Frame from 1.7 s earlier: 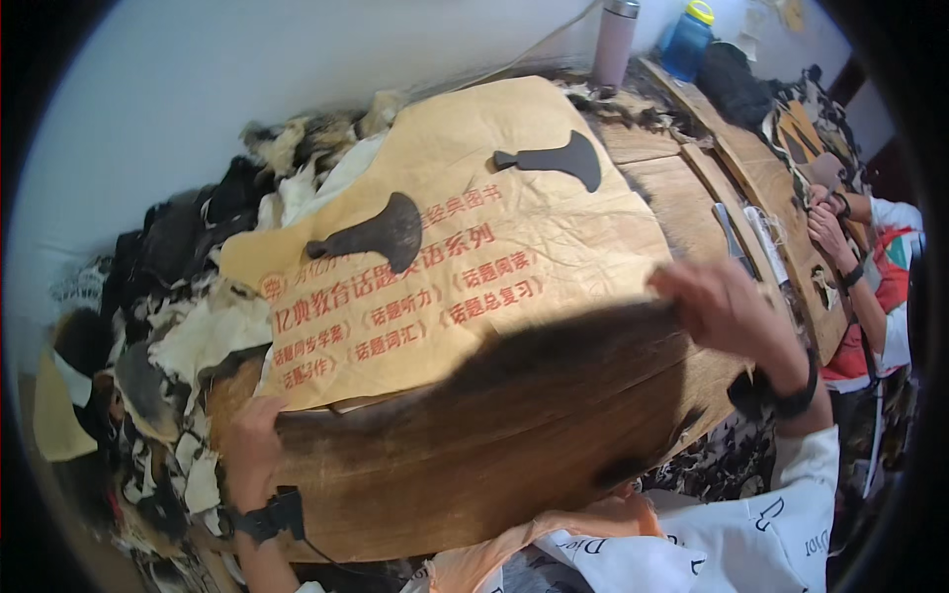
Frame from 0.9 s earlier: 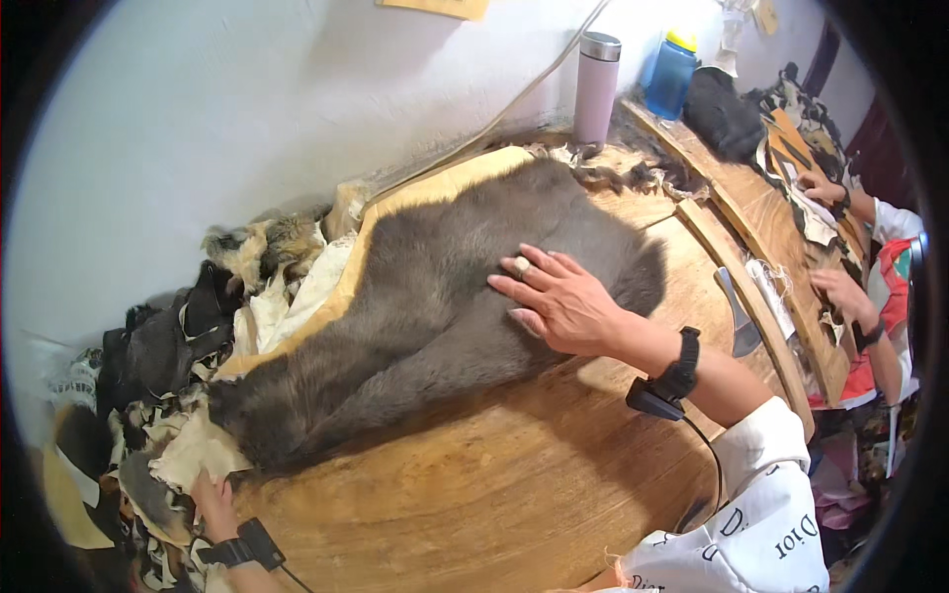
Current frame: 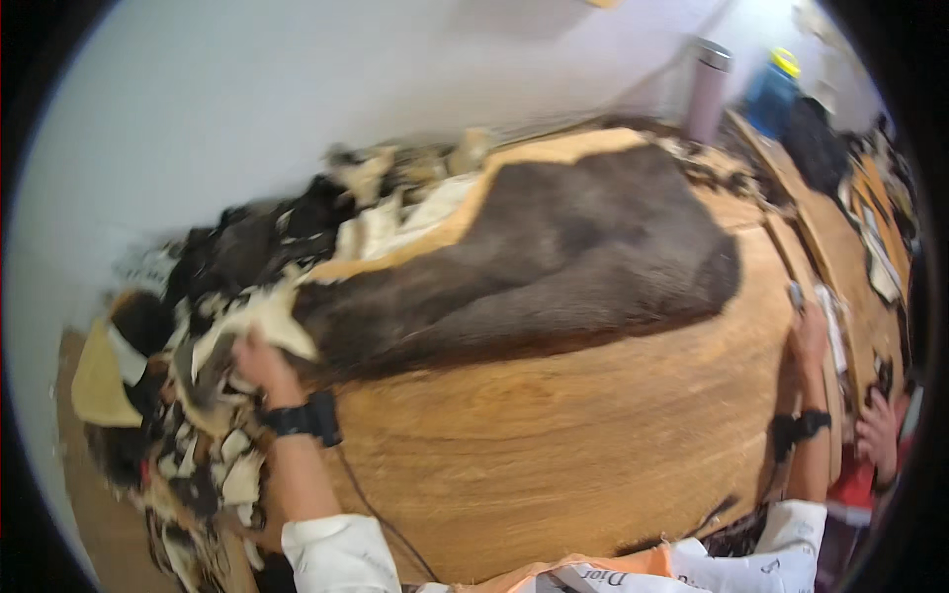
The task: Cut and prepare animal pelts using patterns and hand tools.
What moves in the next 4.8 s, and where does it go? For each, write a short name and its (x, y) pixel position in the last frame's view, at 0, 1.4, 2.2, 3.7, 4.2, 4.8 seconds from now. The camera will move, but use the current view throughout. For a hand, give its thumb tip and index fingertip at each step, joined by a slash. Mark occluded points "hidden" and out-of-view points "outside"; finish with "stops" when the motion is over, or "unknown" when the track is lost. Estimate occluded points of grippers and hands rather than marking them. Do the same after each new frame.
large dark grey fur pelt: (534, 267) (517, 347) (609, 299) (664, 301) stops
tan paper pattern with red print: (482, 185) (504, 219) (454, 276) (499, 304) stops
large black scissors: hidden hidden hidden (258, 510) (302, 504) (724, 557)
left hand: (265, 335)/(256, 327) (340, 440)/(363, 416) (739, 378)/(725, 377) (239, 494)/(238, 478) (240, 502)/(235, 489) (455, 482)/(472, 462)
right hand: (804, 314)/(803, 304) (662, 379)/(641, 343) (812, 345)/(809, 316) (261, 500)/(266, 495) (326, 507)/(321, 491) (698, 576)/(704, 535)

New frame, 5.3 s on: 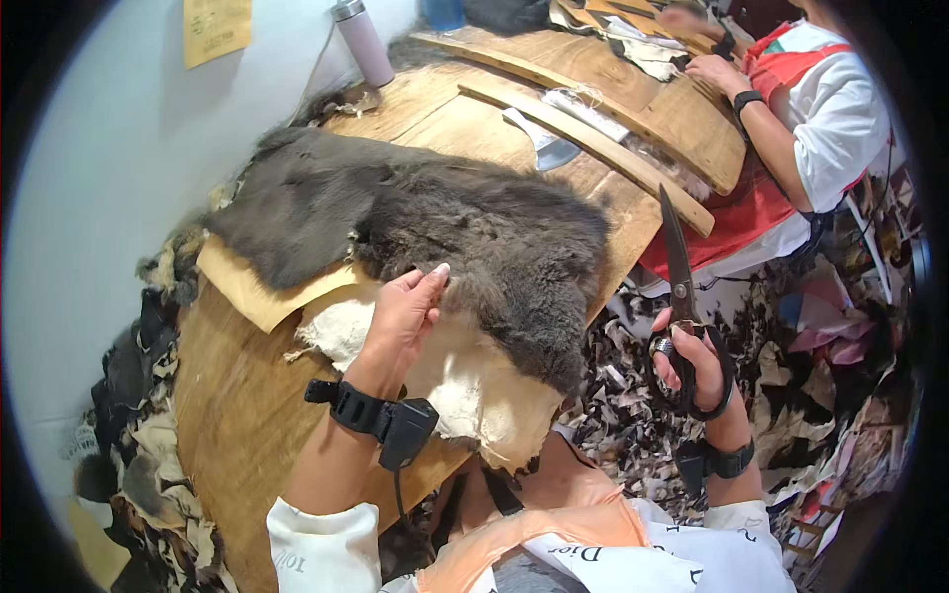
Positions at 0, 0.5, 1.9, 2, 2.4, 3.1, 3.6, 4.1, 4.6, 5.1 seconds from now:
large dark grey fur pelt: (415, 237) (441, 246) (456, 250) (459, 243) (449, 243) (436, 237) (421, 240) (416, 221) stops
large black scissors: (685, 314) (598, 406) (588, 421) (589, 418) (590, 411) (609, 338) (587, 303) (589, 279) (606, 282) (593, 282)
left hand: (445, 270)/(445, 277) (522, 311)/(527, 308) (528, 333)/(536, 319) (524, 333)/(531, 318) (521, 338)/(525, 318) (470, 327)/(467, 298) (454, 330)/(448, 301) (468, 298)/(450, 277) (451, 287)/(421, 270) (454, 291)/(420, 274)
right hand: (676, 328)/(659, 326) (580, 405)/(595, 418) (562, 420)/(569, 423) (559, 415)/(567, 418) (567, 398)/(568, 425) (593, 356)/(619, 366) (583, 324)/(617, 326) (591, 312)/(614, 298) (613, 316)/(629, 308) (597, 311)/(626, 326)

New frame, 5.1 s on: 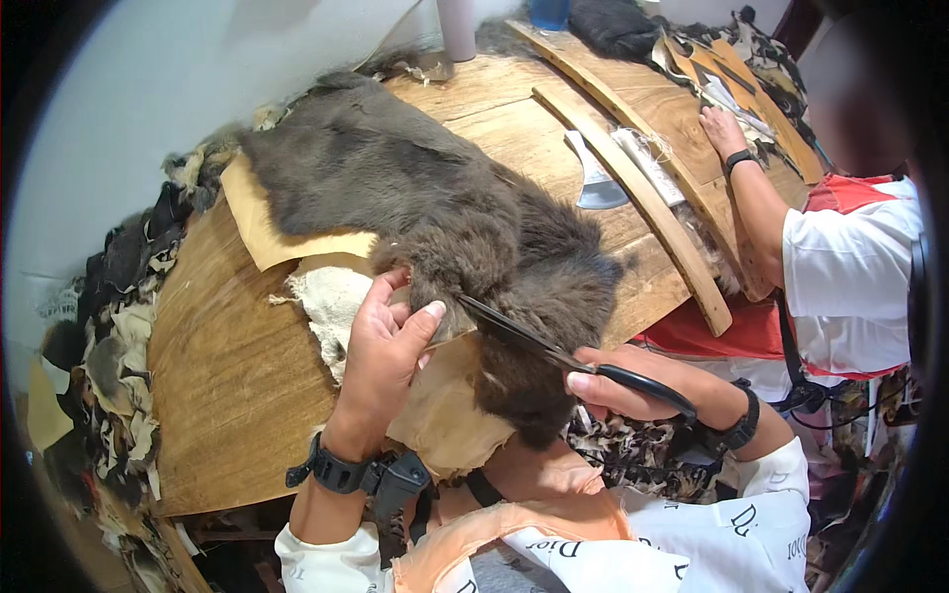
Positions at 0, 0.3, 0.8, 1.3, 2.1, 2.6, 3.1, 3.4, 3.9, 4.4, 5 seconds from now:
large dark grey fur pelt: (437, 208) (433, 207) (429, 204) (425, 210) (351, 206) (351, 206) (351, 206) (351, 206) (401, 198) (396, 181) (446, 172)
tan paper pattern with red print: (267, 237) (267, 237) (267, 237) (267, 237) (267, 237) (267, 237) (267, 237) (267, 237) (290, 257) (310, 245) (413, 273)
large black scissors: (571, 362) (562, 360) (553, 357) (540, 359) (271, 417) (175, 469) (169, 469) (166, 468) (160, 468) (160, 468) hidden
left hand: (438, 305)/(417, 271) (444, 317)/(417, 274) (441, 327)/(414, 274) (440, 356)/(409, 293) (282, 475)/(297, 460) (197, 537)/(207, 531) (159, 450)/(170, 450) (189, 292)/(201, 290) (264, 163)/(251, 164) (256, 154)/(259, 149) (276, 157)/(288, 155)
right hand: (570, 380)/(597, 399) (564, 368)/(583, 393) (541, 370)/(577, 381) (528, 364)/(562, 384) (311, 429)/(281, 392) (197, 466)/(191, 458) (219, 389)/(223, 384) (490, 270)/(495, 245) (596, 309)/(623, 285) (619, 324)/(647, 292) (701, 256)/(717, 236)

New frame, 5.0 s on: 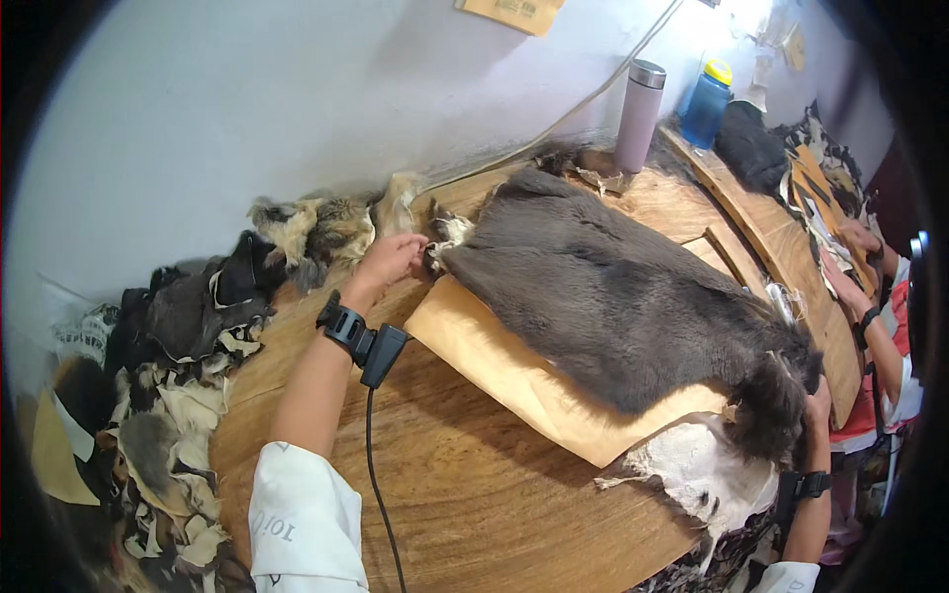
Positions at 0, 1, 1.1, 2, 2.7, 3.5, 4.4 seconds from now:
large dark grey fur pelt: (630, 311) (616, 314) (616, 316) (420, 429) (458, 392) (492, 380) (429, 423)
tan paper pattern with red print: (534, 385) (526, 391) (525, 395) (386, 578) (462, 543) (414, 573) (414, 573)
left hand: (418, 245)/(427, 243) (390, 364)/(374, 366) (391, 368)/(374, 371) outside (397, 570)/(376, 491) (348, 536)/(351, 484) (317, 539)/(326, 497)
right hand: (800, 388)/(811, 368) (795, 387)/(810, 371) (796, 385)/(810, 370) (660, 321)/(648, 295) (659, 298)/(653, 272) (749, 281)/(755, 249) (404, 255)/(395, 203)

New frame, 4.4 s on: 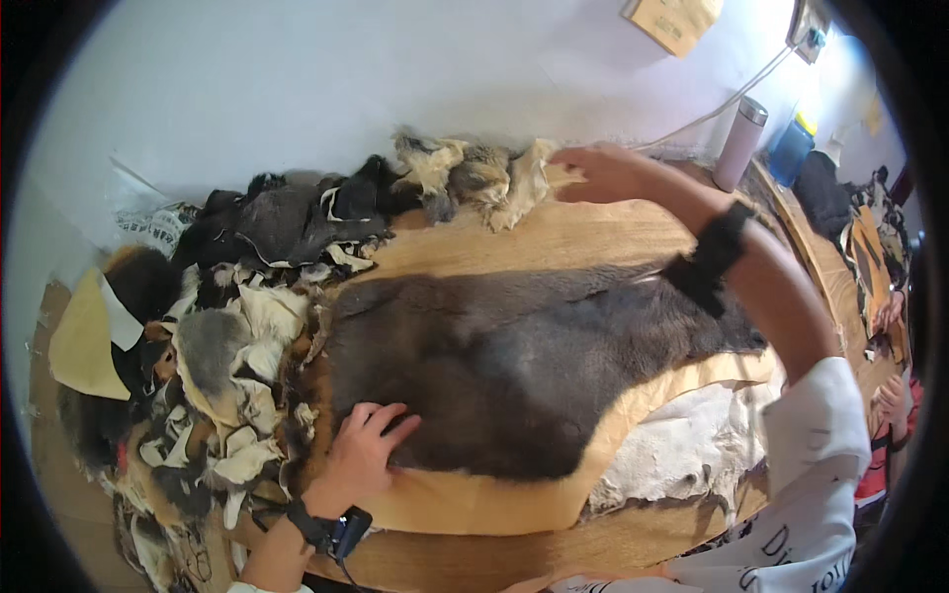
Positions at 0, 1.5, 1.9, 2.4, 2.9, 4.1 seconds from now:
large dark grey fur pelt: (526, 363) (526, 363) (526, 363) (526, 363) (559, 333) (673, 446)
cream and grey fur scrap: (523, 185) (523, 185) (512, 185) (283, 235) stops
mottled grey and tan fur scraps: (452, 175) (334, 217) (351, 213) stops
left hand: (387, 468)/(415, 422) (414, 486)/(436, 437) (412, 488)/(437, 440) (404, 473)/(427, 432) (302, 394)/(335, 354) (514, 453)/(519, 400)
right hand: (556, 205)/(548, 161) (360, 235)/(356, 202) (497, 191)/(508, 190) (473, 213)/(465, 199) (715, 378)/(712, 315) (643, 361)/(628, 318)

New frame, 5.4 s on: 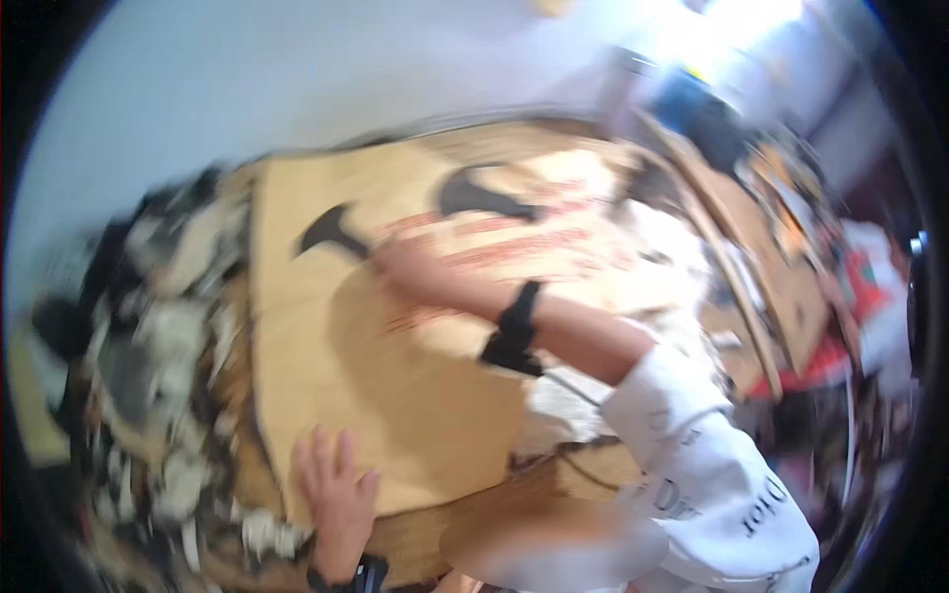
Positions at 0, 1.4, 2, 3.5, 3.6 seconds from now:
smaller dark axe-shaped knife: (334, 234) (334, 257) stops
silver fan-bladed knife: hidden hidden (419, 378) (296, 495) (294, 493)
narrow strip of fur trimming: hidden (268, 527) (255, 530) (259, 571) (262, 576)
left hand: (367, 482)/(337, 442) (361, 457)/(339, 438) (311, 537)/(292, 531) (289, 572)/(281, 569) (291, 578)/(281, 575)
right hand: (384, 291)/(386, 281) (700, 245)/(702, 250) (426, 383)/(418, 369) (312, 516)/(305, 514) (311, 517)/(305, 514)

